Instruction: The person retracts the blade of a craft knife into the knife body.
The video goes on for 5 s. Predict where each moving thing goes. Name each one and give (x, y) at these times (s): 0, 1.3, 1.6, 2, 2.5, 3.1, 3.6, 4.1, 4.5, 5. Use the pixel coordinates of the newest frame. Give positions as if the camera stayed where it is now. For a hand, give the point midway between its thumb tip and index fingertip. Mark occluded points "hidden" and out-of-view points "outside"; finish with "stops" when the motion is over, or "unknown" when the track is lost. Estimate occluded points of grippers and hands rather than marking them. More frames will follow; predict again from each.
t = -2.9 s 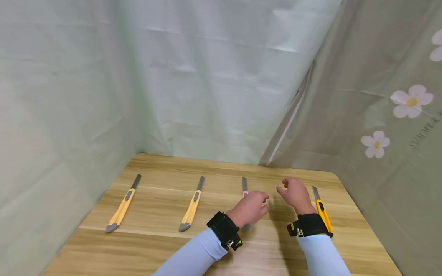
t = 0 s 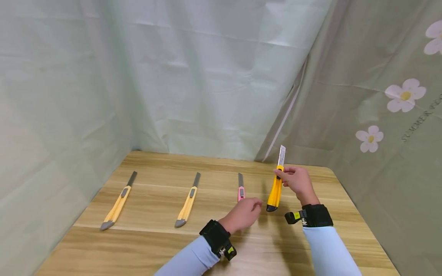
yellow and black craft knife: (277, 185) (251, 179) (249, 179) (248, 179) (247, 178) (245, 178) stops
left hand: (256, 206) (241, 195) (240, 196) (240, 195) (238, 195) stops
right hand: (270, 173) (243, 164) (241, 164) (240, 163) (240, 162) (236, 164) stops

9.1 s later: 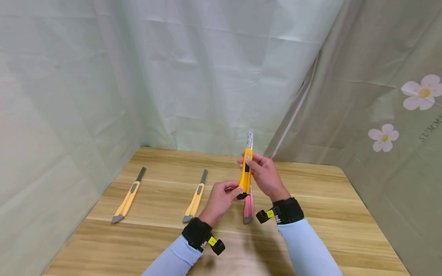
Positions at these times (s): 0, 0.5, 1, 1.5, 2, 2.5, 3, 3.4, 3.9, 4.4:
left hand: (237, 186) (236, 186) (236, 184) (236, 184) (234, 183) (234, 183) (234, 181) stops
right hand: (237, 157) (238, 158) (237, 158) (238, 162) (236, 164) (237, 166) (235, 167) (235, 169) stops

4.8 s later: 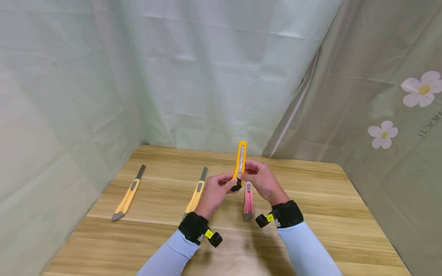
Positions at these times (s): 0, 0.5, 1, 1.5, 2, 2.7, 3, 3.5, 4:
yellow and black craft knife: (240, 166) (242, 174) (257, 193) (279, 221) (280, 231) (283, 234) (284, 235) (278, 241) (278, 241)
left hand: (230, 178) (232, 187) (248, 208) (266, 238) (266, 250) (268, 249) (268, 249) (261, 243) (241, 224)
right hand: (231, 171) (233, 179) (249, 192) (269, 218) (271, 228) (273, 228) (274, 229) (275, 215) (260, 199)

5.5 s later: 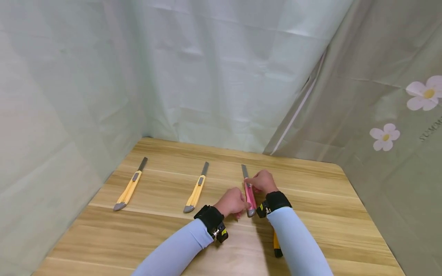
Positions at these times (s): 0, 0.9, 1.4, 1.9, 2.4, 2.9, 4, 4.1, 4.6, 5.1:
pink craft knife: (249, 193) (249, 192) (252, 184) (254, 174) (253, 173) (250, 171) (248, 171) (248, 171) (245, 170) (244, 169)
left hand: (239, 209) (241, 212) (240, 207) (245, 195) (242, 192) (239, 190) (237, 188) (237, 188) stops
right hand: (241, 183) (242, 184) (246, 174) (248, 164) (247, 160) (244, 156) (241, 155) (241, 154) (237, 154) (236, 154)

